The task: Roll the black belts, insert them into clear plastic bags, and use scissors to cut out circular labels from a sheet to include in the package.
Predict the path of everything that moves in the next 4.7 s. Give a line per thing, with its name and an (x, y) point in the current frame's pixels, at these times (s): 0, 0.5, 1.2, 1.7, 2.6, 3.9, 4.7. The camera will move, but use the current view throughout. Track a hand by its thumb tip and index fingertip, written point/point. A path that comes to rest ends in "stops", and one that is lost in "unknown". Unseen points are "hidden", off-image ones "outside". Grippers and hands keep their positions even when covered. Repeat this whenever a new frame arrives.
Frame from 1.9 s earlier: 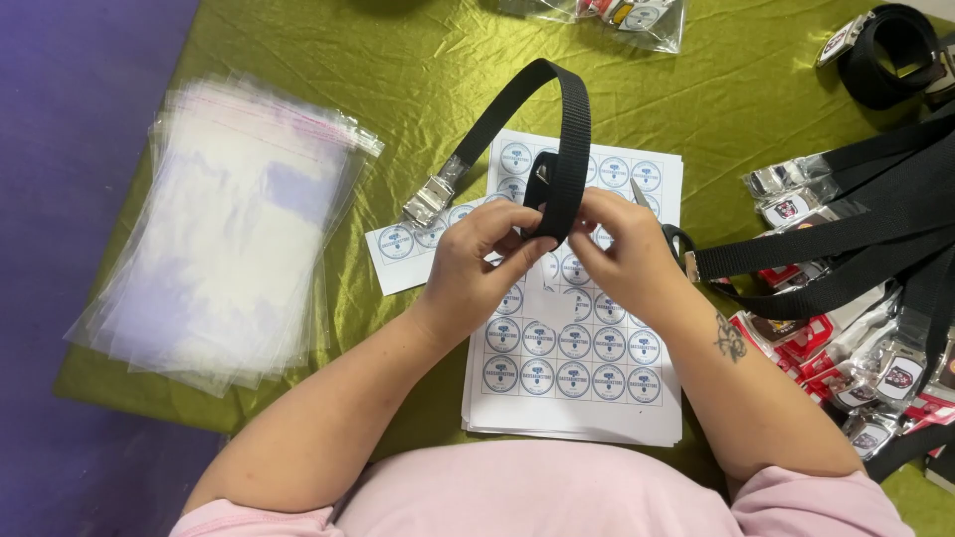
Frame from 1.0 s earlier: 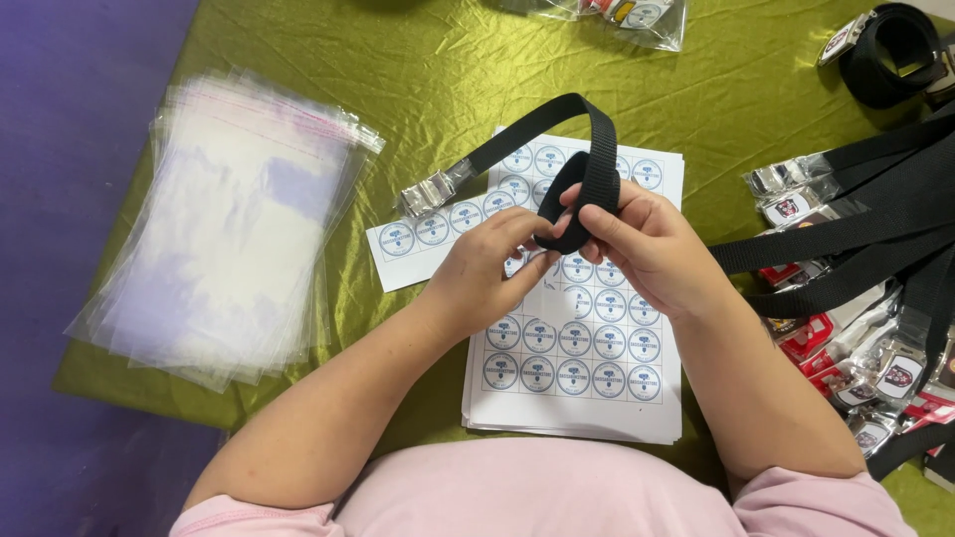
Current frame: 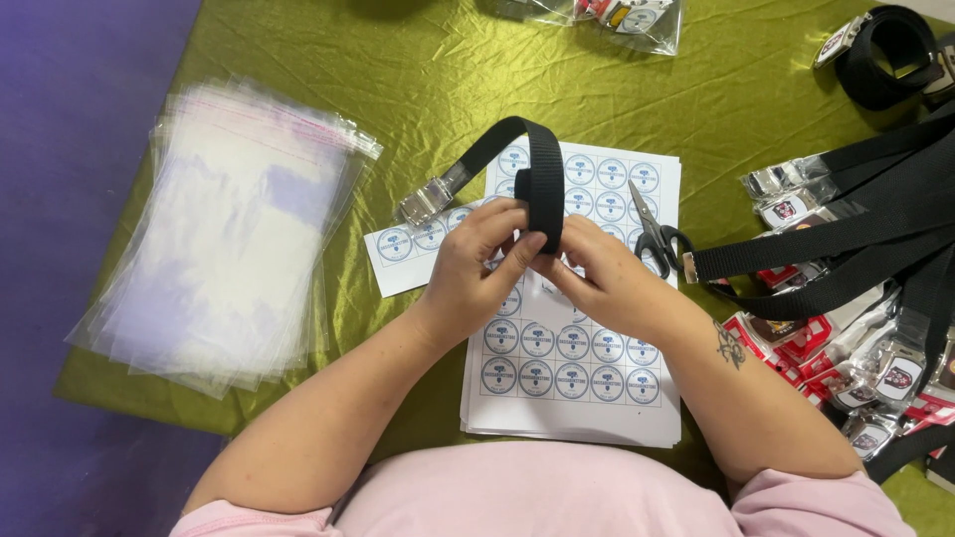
black belt with metal buckle: (531, 179) (547, 188) (538, 175) (506, 195) (543, 185) (532, 180) (579, 163)
left hand: (545, 231)/(551, 218) (543, 243)/(556, 235) (534, 234)/(537, 184) (498, 192)/(516, 187) (466, 176)/(504, 166) (540, 223)/(522, 202) (510, 241)/(503, 207)
right hand: (526, 250)/(526, 253) (595, 195)/(565, 191) (555, 230)/(543, 217) (531, 249)/(515, 238) (556, 216)/(540, 214) (519, 224)/(513, 224) (582, 212)/(579, 184)

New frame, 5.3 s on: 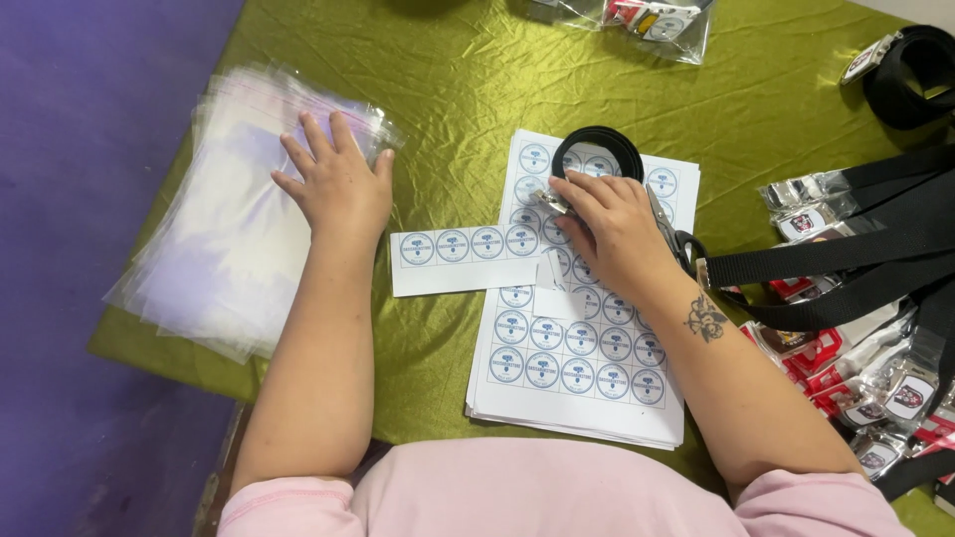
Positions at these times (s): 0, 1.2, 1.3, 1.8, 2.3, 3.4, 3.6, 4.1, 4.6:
black belt with metal buckle: (595, 167) (578, 166) (579, 168) (580, 166) (569, 179) (569, 175) (572, 172) (551, 197) (554, 182)
clear plastic bag: (261, 209) (420, 112) (434, 128) (414, 129) (418, 129) (416, 104) (423, 110) (458, 91) (462, 103)
left hand: (388, 159)/(333, 118) (500, 196)/(507, 184) (503, 189)/(499, 184) (471, 190)/(474, 177) (462, 192)/(478, 165) (507, 193)/(487, 149) (462, 190)/(477, 167) (445, 183)/(475, 144) (517, 206)/(557, 178)
right hand: (560, 217)/(554, 182) (571, 212)/(561, 180) (561, 221)/(560, 179) (567, 213)/(575, 190) (567, 212)/(574, 191) (574, 215)/(578, 197) (574, 211)/(581, 192) (559, 233)/(561, 220) (546, 222)/(558, 201)

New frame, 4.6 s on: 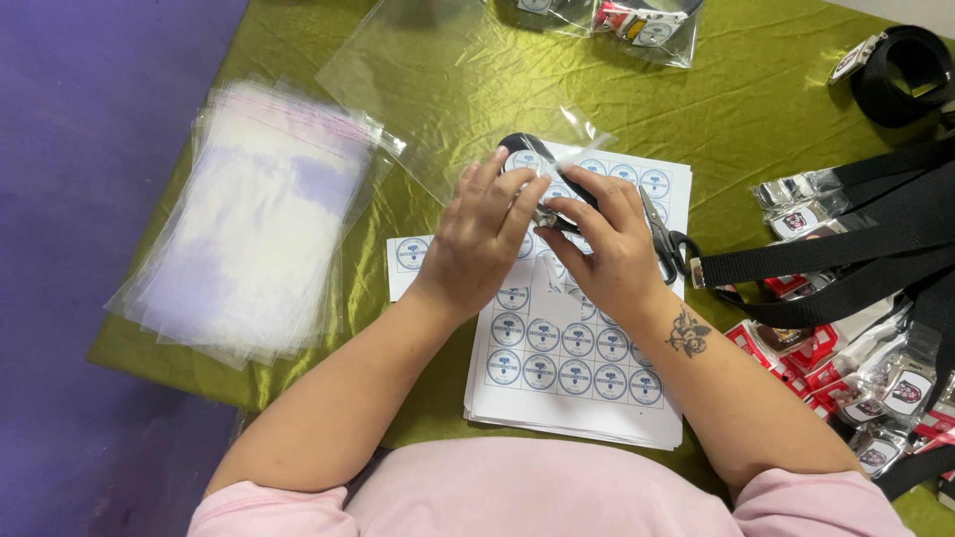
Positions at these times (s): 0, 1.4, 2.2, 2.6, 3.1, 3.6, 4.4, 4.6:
black belt with metal buckle: (546, 179) (529, 190) (533, 184) (534, 179) (535, 172) (540, 179) (564, 168) (553, 172)
clear plastic bag: (455, 104) (501, 148) (553, 205) (554, 206) (553, 202) (561, 212) (600, 228) (600, 228)
left hand: (511, 204)/(549, 175) (485, 187)/(519, 163) (425, 176)/(511, 168) (431, 175)/(513, 161) (419, 174)/(494, 152) (448, 182)/(514, 156) (515, 204)/(553, 171) (492, 195)/(539, 175)
right hand: (540, 218)/(551, 198) (529, 238)/(534, 212) (534, 239)/(541, 231) (527, 239)/(539, 235) (535, 232)/(527, 217) (518, 254)/(532, 217) (557, 237)/(556, 226) (555, 235)/(556, 219)

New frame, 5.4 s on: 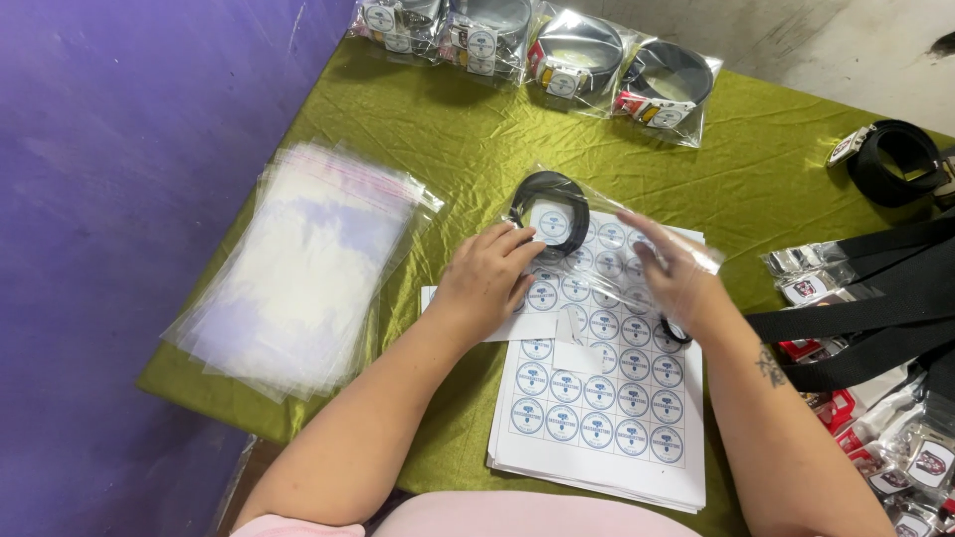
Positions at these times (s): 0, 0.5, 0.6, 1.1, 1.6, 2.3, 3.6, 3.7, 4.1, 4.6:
black-handled scissors: (673, 321) (673, 321) (673, 321) (664, 308) (648, 306) (583, 361) (585, 357) stops
paper strip of round labels: (515, 310) (515, 304) (516, 303) (511, 302) (516, 273) (535, 289) (542, 296) (544, 305) stops
left hand: (530, 278)/(539, 248) (518, 328)/(496, 277) (516, 323)/(498, 291) (519, 325)/(500, 273) (504, 272)/(513, 263) (542, 275)/(542, 253) (546, 285)/(548, 265) (551, 293)/(554, 276) stops
right hand: (642, 259)/(618, 218) (769, 249)/(757, 251) (728, 289)/(726, 299) (672, 323)/(681, 303) (665, 340)/(662, 321) (602, 414)/(590, 404) (592, 406)/(603, 403) (595, 410)/(609, 404) (594, 410)/(614, 402) (589, 402)/(612, 399)

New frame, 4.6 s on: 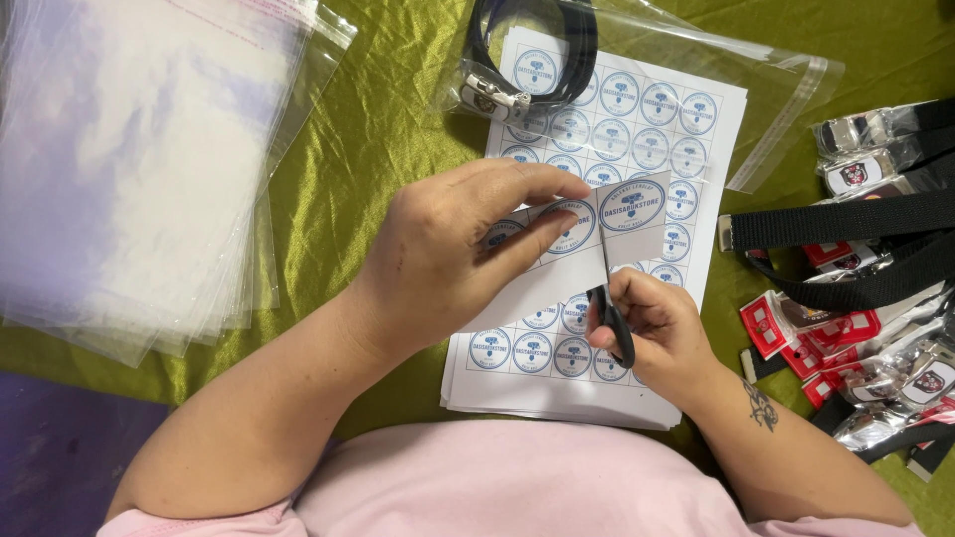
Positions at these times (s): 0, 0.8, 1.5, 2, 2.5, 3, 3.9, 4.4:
black-handled scissors: (609, 295) (617, 306) (607, 306) (596, 313) (606, 283) (619, 289) (605, 300) (604, 299)
paper strip of round labels: (560, 248) (556, 277) (541, 280) (504, 315) (407, 283) stops
single round blue label: hidden (638, 230) (617, 231) (588, 241) (531, 167) (533, 171) (561, 222) (562, 226)
blank white paper offcut: hidden hidden hidden hidden (574, 188) (589, 147) (609, 204) (610, 207)
left hand: (571, 221)/(578, 191) (583, 243)/(591, 214) (564, 259)/(586, 191) (543, 270)/(600, 237) (542, 180)/(508, 95) (557, 199)/(530, 161) (573, 222)/(547, 238) (575, 226)/(551, 241)
right hand: (592, 337)/(617, 324) (598, 340)/(616, 325) (589, 336)/(611, 325) (576, 346)/(609, 335) (586, 316)/(603, 310) (603, 331)/(600, 299) (604, 347)/(574, 270) (601, 345)/(579, 292)

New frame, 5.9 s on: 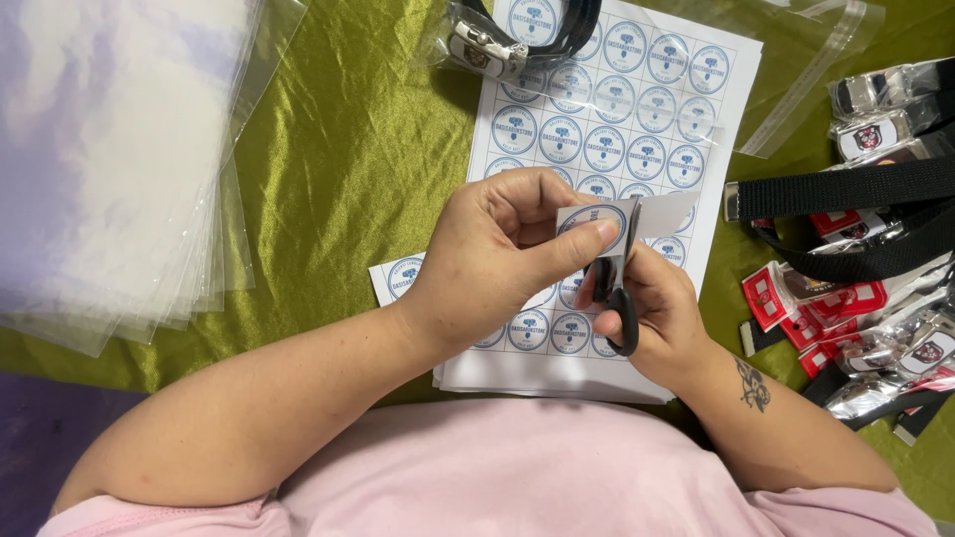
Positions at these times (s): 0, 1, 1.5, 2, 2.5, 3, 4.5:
black belt with metal buckle: (524, 27) (524, 27) (524, 27) (569, 26) (517, 26) (510, 26) (529, 61)
clear plastic bag: (654, 57) (654, 57) (654, 57) (690, 61) (651, 59) (635, 73) (643, 23)
black-handled scissors: (619, 277) (631, 250) (597, 246) stops
single round blue label: (592, 225) (586, 207) (642, 231) (868, 126) (642, 108) (518, 115) hidden
blank white paper offcut: (666, 213) (588, 174) stops
left hand: (607, 233)/(584, 237) (601, 212)/(571, 216) (652, 245)/(679, 184) (513, 81)/(539, 20) (454, 121)/(449, 29) (459, 129)/(439, 30) (528, 142)/(482, 138)
right hand: (607, 325)/(593, 289) (605, 285)/(616, 273) (676, 256)/(693, 218) (879, 115)/(894, 113) (671, 116)/(669, 105) (551, 116)/(537, 102) outside

